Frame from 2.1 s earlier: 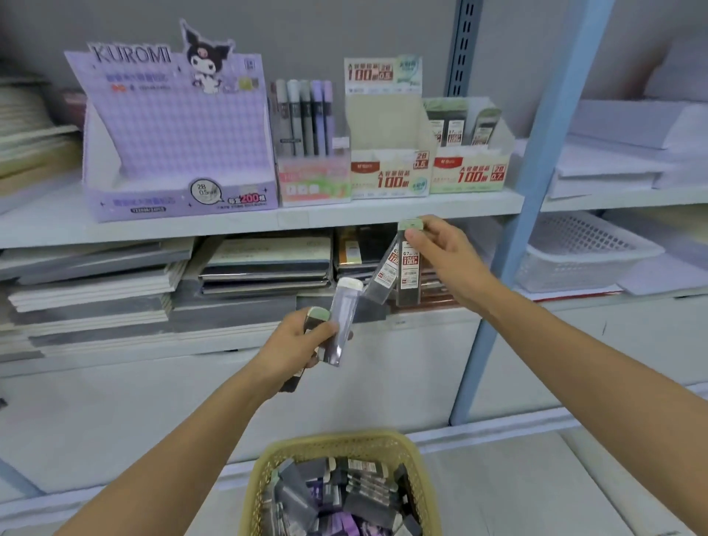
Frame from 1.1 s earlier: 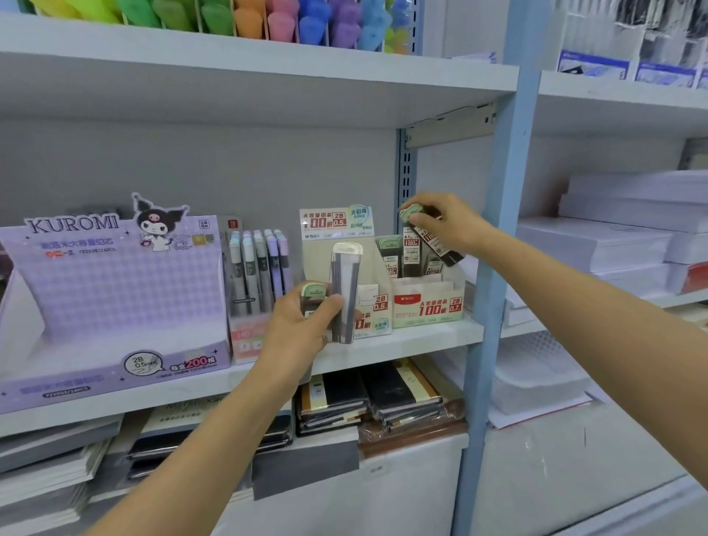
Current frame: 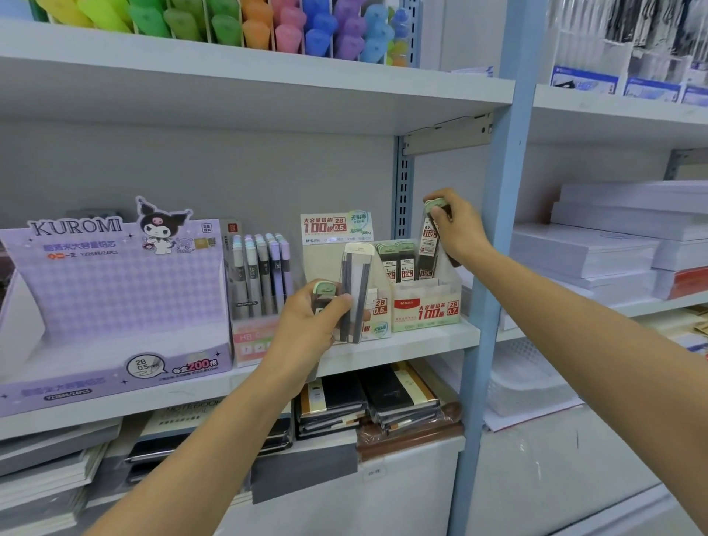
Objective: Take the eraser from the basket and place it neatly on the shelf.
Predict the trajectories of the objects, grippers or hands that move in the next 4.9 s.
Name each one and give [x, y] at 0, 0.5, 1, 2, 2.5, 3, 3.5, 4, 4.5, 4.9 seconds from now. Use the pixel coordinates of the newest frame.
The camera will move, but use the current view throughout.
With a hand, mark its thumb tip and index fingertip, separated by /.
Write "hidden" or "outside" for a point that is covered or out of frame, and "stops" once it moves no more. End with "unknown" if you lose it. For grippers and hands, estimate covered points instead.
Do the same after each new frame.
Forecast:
green-capped pencil lead case: [428, 243] [425, 243] [429, 267] [429, 267] [429, 267] [429, 267] [429, 267] hidden hidden hidden
green-capped pencil lead case: [444, 227] [436, 217] [439, 222] [427, 248] hidden hidden hidden hidden hidden hidden
green-capped pencil lead case: [323, 302] [325, 301] [327, 303] [332, 304] [341, 304] [373, 250] [414, 245] [408, 264] hidden hidden
white-capped pencil lead case: [356, 293] [357, 293] [360, 292] [364, 293] [378, 296] [370, 314] [356, 296] [358, 298] [366, 292] [369, 246]
left hand: [347, 290]/[351, 287] [349, 291]/[353, 288] [351, 291]/[355, 293] [363, 300]/[360, 292] [380, 303]/[374, 298] [376, 316]/[369, 306] [356, 303]/[347, 292] [359, 309]/[351, 295] [363, 307]/[362, 291] [315, 314]/[320, 287]
right hand: [436, 204]/[425, 199] [431, 210]/[424, 201] [436, 192]/[427, 185] [428, 240]/[420, 236] [370, 259]/[357, 247] [402, 219]/[397, 219] [422, 215]/[417, 213] [412, 247]/[403, 232] [367, 255]/[343, 238] [375, 215]/[387, 221]

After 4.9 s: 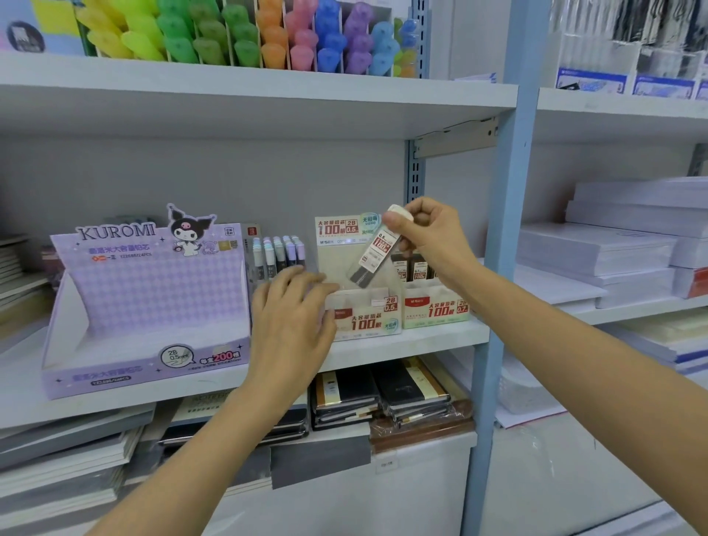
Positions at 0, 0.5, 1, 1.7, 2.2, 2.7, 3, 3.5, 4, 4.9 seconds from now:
white-capped pencil lead case: [379, 246] [336, 267] hidden hidden hidden hidden hidden hidden hidden hidden
left hand: [329, 310]/[334, 285] [314, 330]/[325, 293] [294, 398]/[304, 380] outside outside outside outside outside outside outside
right hand: [385, 217]/[396, 222] [333, 244]/[329, 242] [330, 274]/[323, 275] outside outside outside outside outside outside outside

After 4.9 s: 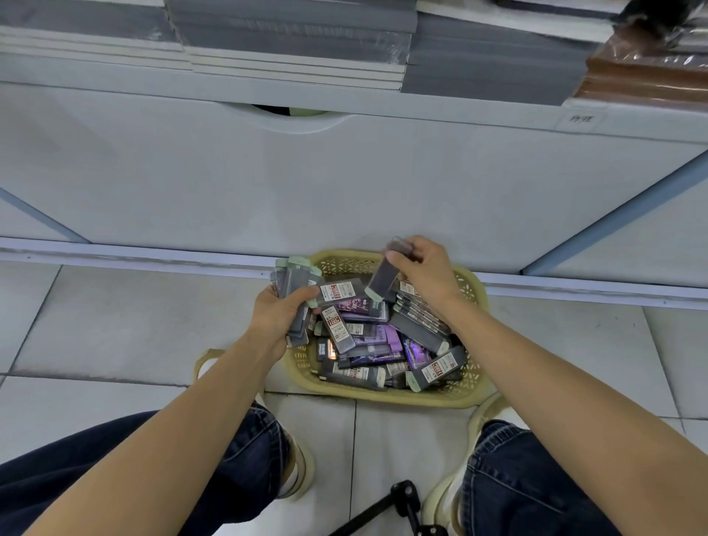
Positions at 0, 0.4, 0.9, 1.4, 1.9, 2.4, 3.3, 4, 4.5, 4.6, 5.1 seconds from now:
bunch of green-capped lead cases: [295, 296] [311, 305] [308, 300] [313, 304] [322, 282] [313, 276] outside hidden hidden hidden hidden
pair of green-capped lead cases: [340, 291] [348, 304] [356, 303] [361, 324] [360, 323] [367, 287] hidden hidden hidden hidden hidden
left hand: [318, 288]/[305, 285] [334, 298]/[322, 299] [335, 299]/[323, 294] [340, 309]/[329, 305] [350, 296]/[335, 282] [339, 275]/[326, 272] unknown
right hand: [388, 253]/[389, 249] [343, 318]/[340, 294] [373, 303]/[379, 294] [378, 287]/[368, 280] [351, 301]/[345, 293] [367, 272]/[358, 259] unknown

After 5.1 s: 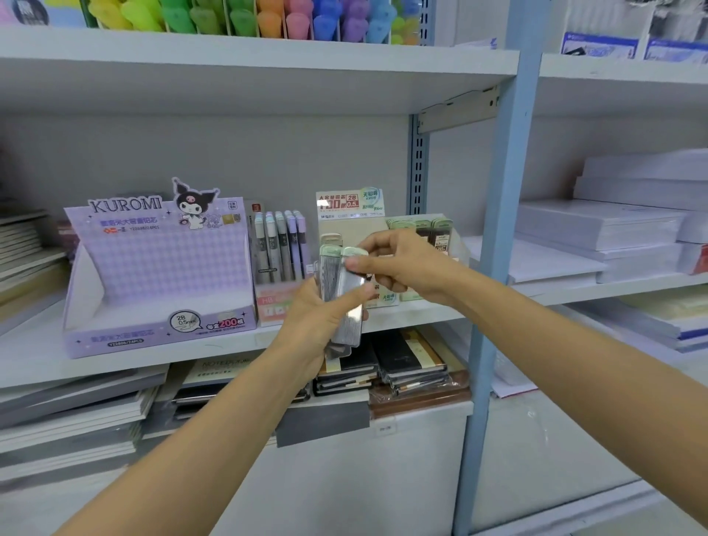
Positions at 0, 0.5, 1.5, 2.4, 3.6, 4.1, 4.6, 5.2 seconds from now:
bunch of green-capped lead cases: [342, 298] [328, 318] [330, 309] [346, 300] [339, 326] [367, 317] [400, 293] [441, 218]
green-capped pencil lead case: [353, 290] [358, 284] [372, 293] [412, 229] [405, 238] stops
left hand: [376, 283]/[354, 277] [358, 285]/[366, 292] [362, 287]/[353, 290] [351, 275]/[363, 274] [342, 279]/[365, 292] [358, 284]/[361, 280] [386, 292]/[378, 273] [422, 298]/[414, 246]
right hand: [345, 262]/[350, 262] [364, 254]/[350, 247] [375, 271]/[369, 251] [420, 216]/[417, 202] [377, 266]/[370, 244] [375, 281]/[364, 261] [403, 269]/[402, 265] [445, 195]/[441, 190]

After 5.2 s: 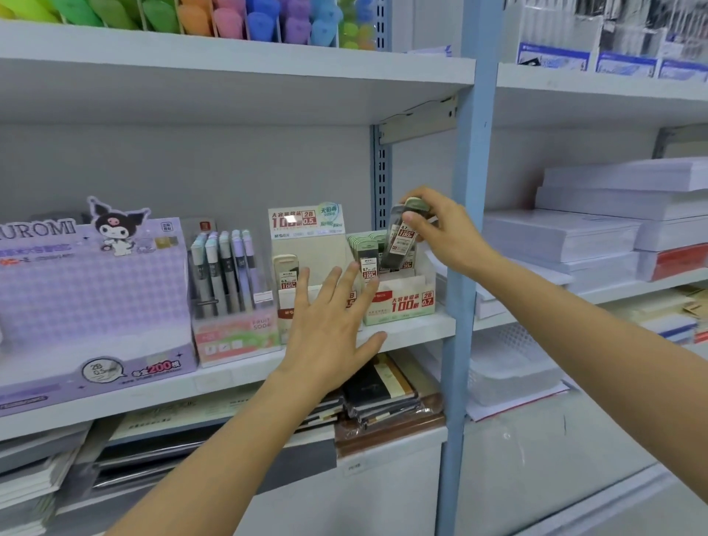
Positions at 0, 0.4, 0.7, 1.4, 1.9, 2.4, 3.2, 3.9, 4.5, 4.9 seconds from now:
bunch of green-capped lead cases: [403, 235] [396, 244] [393, 258] [385, 264] stops
left hand: [386, 324]/[376, 267] [379, 322]/[374, 267] [374, 324]/[374, 268] [327, 430]/[329, 418] outside outside outside outside outside outside
right hand: [406, 211]/[402, 205] [395, 225]/[390, 221] [388, 245]/[380, 236] [347, 360]/[344, 369] outside outside outside outside outside outside

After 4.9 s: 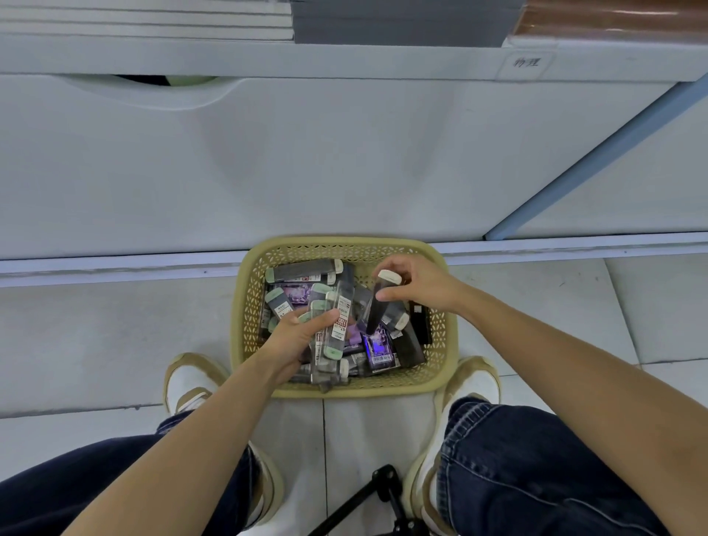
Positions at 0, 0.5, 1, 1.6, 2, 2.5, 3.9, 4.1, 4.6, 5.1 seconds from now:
bunch of green-capped lead cases: [329, 326] [323, 310] [327, 320] [334, 315] [333, 269] hidden hidden hidden hidden hidden
white-capped pencil lead case: [379, 301] [339, 319] [355, 311] [358, 324] [375, 258] outside hidden hidden hidden hidden
left hand: [341, 313]/[342, 312] [344, 304]/[344, 299] [341, 294]/[337, 295] [333, 292]/[349, 299] [336, 244]/[334, 241] unknown
right hand: [375, 296]/[372, 281] [344, 292]/[339, 279] [354, 284]/[347, 282] [345, 298]/[341, 288] [373, 227]/[367, 218] unknown

